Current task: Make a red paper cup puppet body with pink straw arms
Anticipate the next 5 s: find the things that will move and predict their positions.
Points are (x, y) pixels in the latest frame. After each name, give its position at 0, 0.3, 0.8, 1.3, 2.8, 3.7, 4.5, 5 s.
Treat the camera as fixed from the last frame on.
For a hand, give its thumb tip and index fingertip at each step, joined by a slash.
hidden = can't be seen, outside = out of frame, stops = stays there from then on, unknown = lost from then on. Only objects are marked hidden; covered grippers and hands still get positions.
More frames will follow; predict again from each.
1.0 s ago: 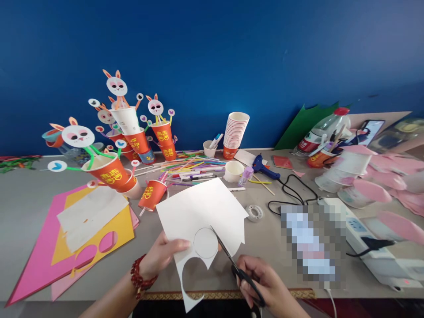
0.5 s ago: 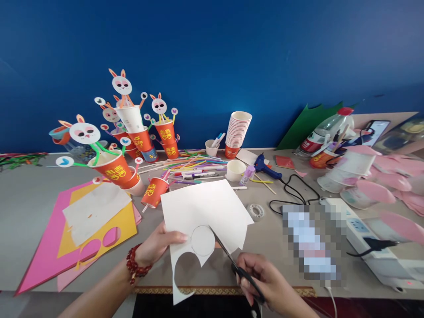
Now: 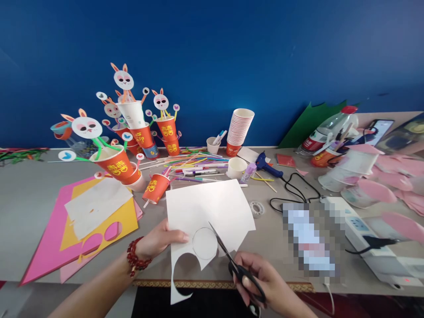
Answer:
white paper sheet: (207, 221) (207, 224) (208, 224) (209, 224) (199, 221) (213, 202) (220, 208) (222, 208)
black scissors: (235, 266) (235, 266) (235, 265) (236, 265) (236, 263) (229, 251) stops
left hand: (192, 240)/(194, 232) (191, 242)/(195, 233) (191, 240)/(198, 228) (190, 241)/(198, 231) (189, 226)/(196, 221) (208, 215)/(206, 224) (213, 222)/(211, 231) (213, 222)/(211, 232)
right hand: (239, 279)/(239, 279) (240, 279)/(238, 280) (237, 278)/(241, 279) (235, 278)/(244, 278) (235, 275)/(246, 275) (226, 263)/(231, 268) (232, 262)/(230, 264) (232, 262)/(231, 264)

